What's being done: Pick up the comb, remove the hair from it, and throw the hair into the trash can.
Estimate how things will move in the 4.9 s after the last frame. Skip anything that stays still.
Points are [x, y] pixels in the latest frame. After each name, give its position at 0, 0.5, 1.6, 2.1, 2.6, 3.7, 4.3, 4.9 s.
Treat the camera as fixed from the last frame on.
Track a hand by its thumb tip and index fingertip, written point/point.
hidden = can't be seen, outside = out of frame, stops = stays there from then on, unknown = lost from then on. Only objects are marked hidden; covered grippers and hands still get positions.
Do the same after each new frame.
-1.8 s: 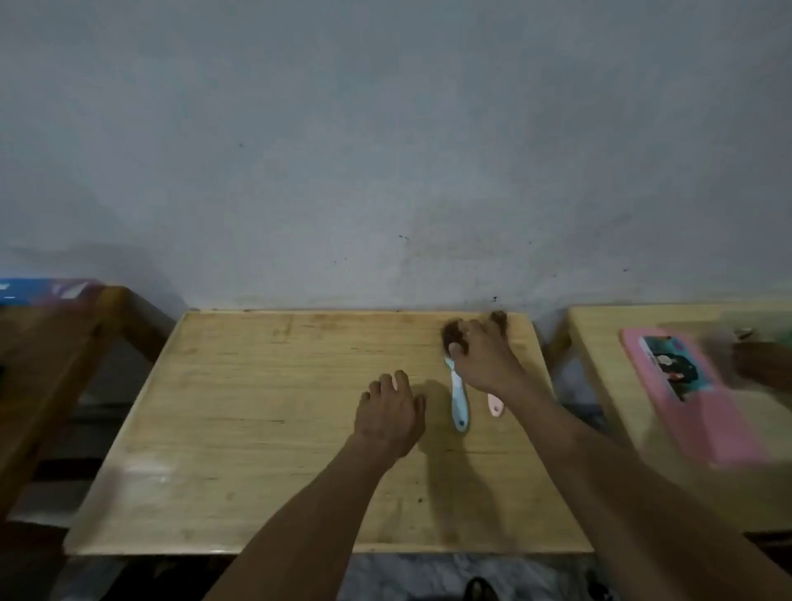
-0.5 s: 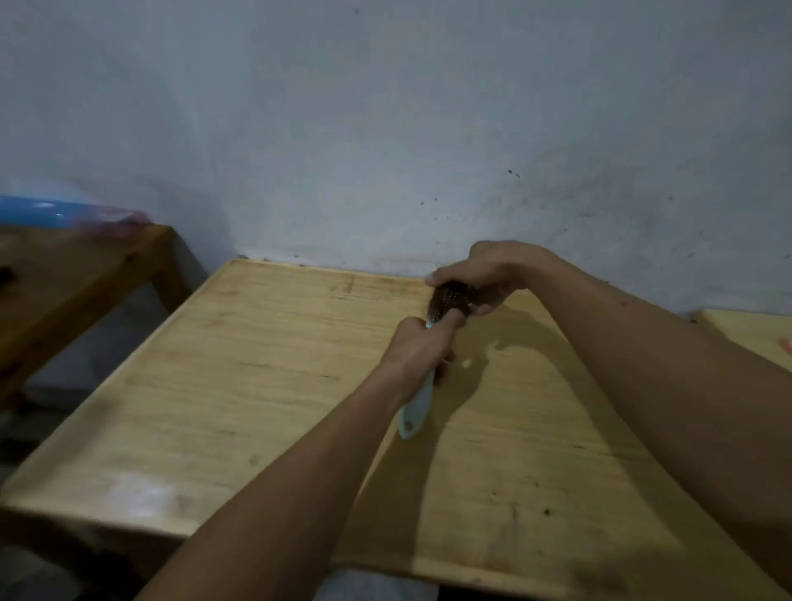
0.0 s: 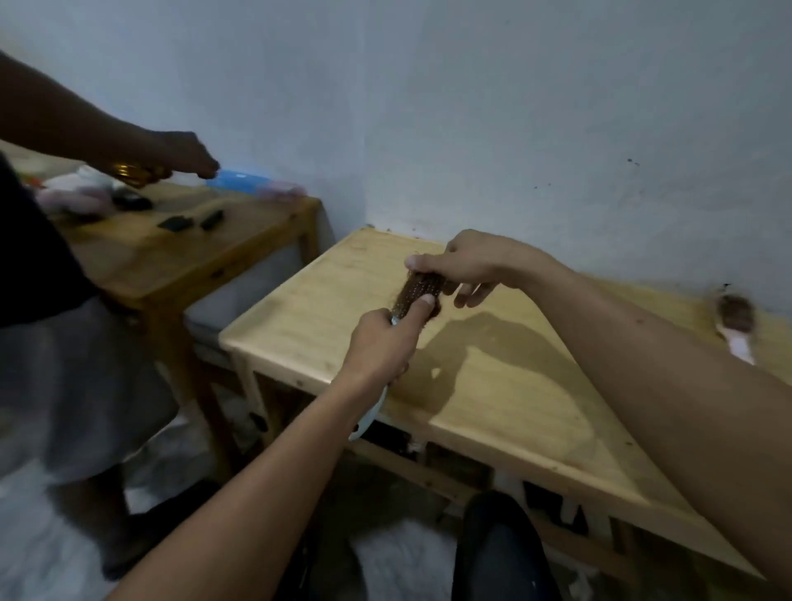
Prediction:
light blue hairbrush: [396, 322] [213, 461] [140, 594] [105, 590] outside [60, 582] [28, 568] [73, 558]
clump of brown hair: [417, 294] [237, 423] [163, 542] [146, 520] [109, 542] [143, 537] [168, 526] [139, 547]
left hand: [428, 294]/[416, 326] [242, 426]/[243, 464] [167, 549]/outside [135, 548]/outside [87, 575]/outside [94, 549]/[61, 594] [18, 548]/[46, 577] [69, 535]/[85, 560]
right hand: [407, 260]/[436, 284] [248, 379]/[253, 379] [173, 499]/[178, 501] [191, 433]/[201, 433] [149, 497]/[166, 502] [180, 518]/[166, 503] [168, 505]/[171, 509] [130, 512]/[145, 522]

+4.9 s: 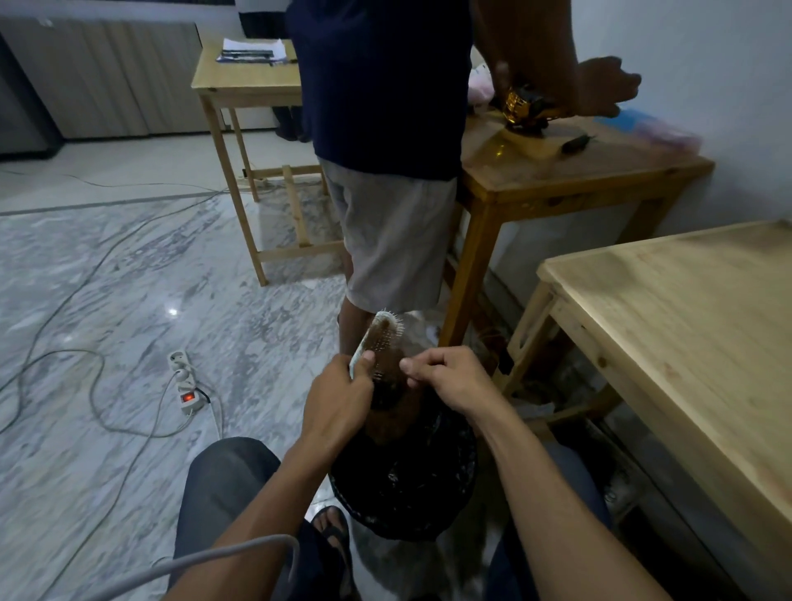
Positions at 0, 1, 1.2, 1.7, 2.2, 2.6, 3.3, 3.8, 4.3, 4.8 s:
light blue hairbrush: [360, 363] [333, 372] [351, 361] [361, 352] [354, 353] [361, 352] [343, 370] [327, 355] [345, 349] [381, 356]
clump of brown hair: [394, 390] [409, 394] [412, 398] [395, 405] [402, 397] [378, 405] [394, 413] [382, 410] [393, 405] [403, 423]
left hand: [366, 346]/[363, 370] [336, 377]/[344, 369] [356, 370]/[358, 368] [372, 367]/[375, 361] [358, 363]/[364, 362] [361, 362]/[368, 365] [344, 378]/[357, 374] [333, 367]/[342, 357] [347, 359]/[356, 344] [375, 368]/[384, 357]
right hand: [400, 360]/[404, 376] [415, 373]/[419, 379] [425, 382]/[423, 364] [410, 386]/[411, 388] [425, 388]/[415, 379] [395, 382]/[393, 388] [392, 398]/[387, 375] [414, 373]/[410, 380] [418, 358]/[416, 363] [407, 347]/[404, 359]

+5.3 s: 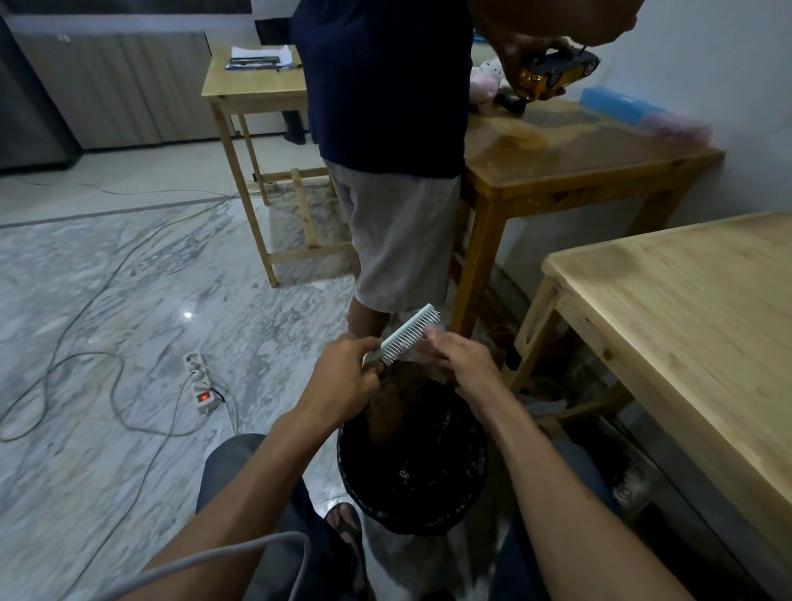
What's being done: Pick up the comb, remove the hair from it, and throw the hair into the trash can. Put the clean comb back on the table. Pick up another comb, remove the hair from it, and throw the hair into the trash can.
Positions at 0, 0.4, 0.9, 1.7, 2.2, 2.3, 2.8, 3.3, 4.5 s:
light blue hairbrush: [381, 354] [375, 345] [348, 325] [391, 339] [566, 246] [645, 247] outside outside outside
clump of brown hair: [394, 406] [386, 398] [421, 428] [415, 471] stops
left hand: [372, 361]/[384, 346] [368, 350]/[378, 334] [337, 350]/[349, 333] [394, 351]/[394, 328] [557, 277]/[559, 256] [623, 286]/[622, 270] outside outside unknown
right hand: [421, 332]/[413, 344] [418, 359]/[415, 347] [433, 361]/[424, 365] [426, 300]/[423, 300] [617, 191]/[612, 200] [696, 194]/[691, 203] outside outside unknown

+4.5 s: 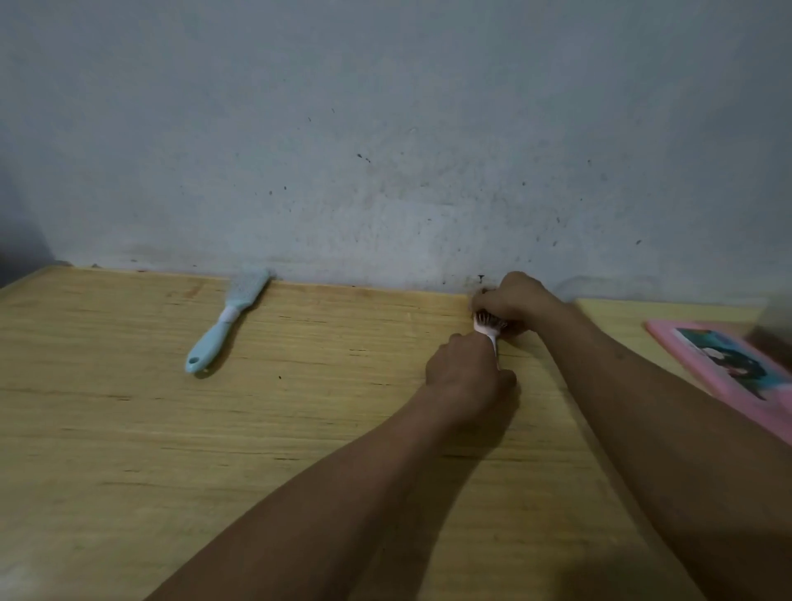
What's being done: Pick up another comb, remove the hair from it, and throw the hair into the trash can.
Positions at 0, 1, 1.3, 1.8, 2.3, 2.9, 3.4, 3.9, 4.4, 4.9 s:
pink hairbrush: [489, 337] outside outside hidden hidden outside outside hidden hidden hidden
clump of brown hair: [489, 318] outside outside hidden outside outside outside outside outside outside
left hand: [511, 371]/[487, 355] outside outside unknown
right hand: [468, 310]/[491, 318] outside outside outside outside outside outside outside outside outside

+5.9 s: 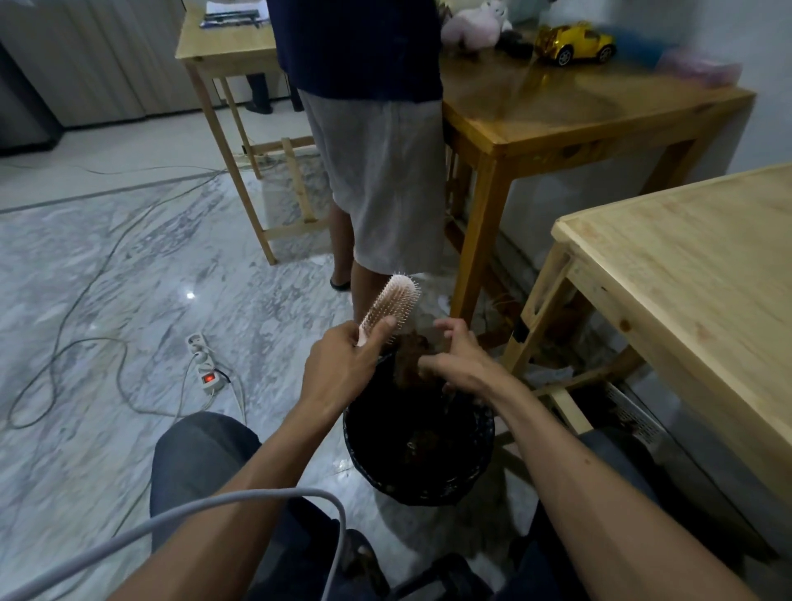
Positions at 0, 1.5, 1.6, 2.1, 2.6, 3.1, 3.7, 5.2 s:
pink hairbrush: [370, 330] [337, 357] [341, 362] [391, 350] [391, 330] [378, 347] [364, 311] [396, 291]
clump of brown hair: [412, 363] [420, 387] [429, 387] [436, 384] [399, 385] [428, 419] [406, 397] [419, 400]
left hand: [392, 312]/[361, 355] [342, 329]/[352, 365] [345, 335]/[350, 372] [395, 338]/[389, 381] [384, 295]/[395, 345] [378, 328]/[388, 350] [362, 275]/[363, 330] [400, 256]/[395, 326]
right hand: [413, 365]/[432, 322] [417, 363]/[433, 377] [424, 358]/[439, 371] [459, 344]/[470, 343] [410, 338]/[408, 331] [421, 366]/[423, 379] [434, 307]/[441, 365] [460, 395]/[459, 401]

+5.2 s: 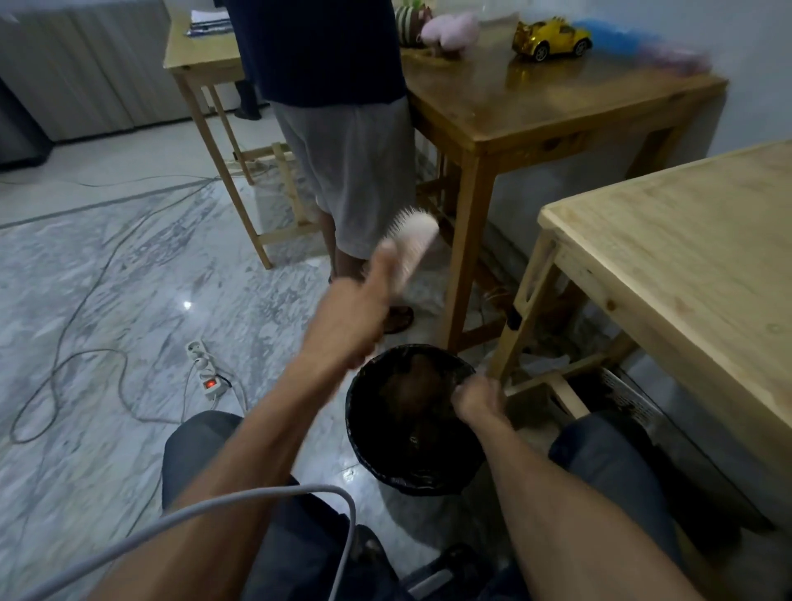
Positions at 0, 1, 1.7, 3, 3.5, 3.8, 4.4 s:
pink hairbrush: [391, 283] [355, 293] [393, 338] [400, 329] [392, 332] [384, 326] [392, 330]
clump of brown hair: [418, 390] [437, 421] [433, 436] stops
left hand: [393, 248]/[391, 317] [357, 309]/[359, 314] [397, 350]/[397, 336] [409, 328]/[404, 329] [399, 334]/[397, 328] stops
right hand: [458, 385]/[458, 391] [449, 368]/[440, 376] [410, 314]/[409, 318] [421, 304]/[425, 315] [431, 292]/[432, 300] [438, 316]/[435, 329] [430, 304]/[430, 311]

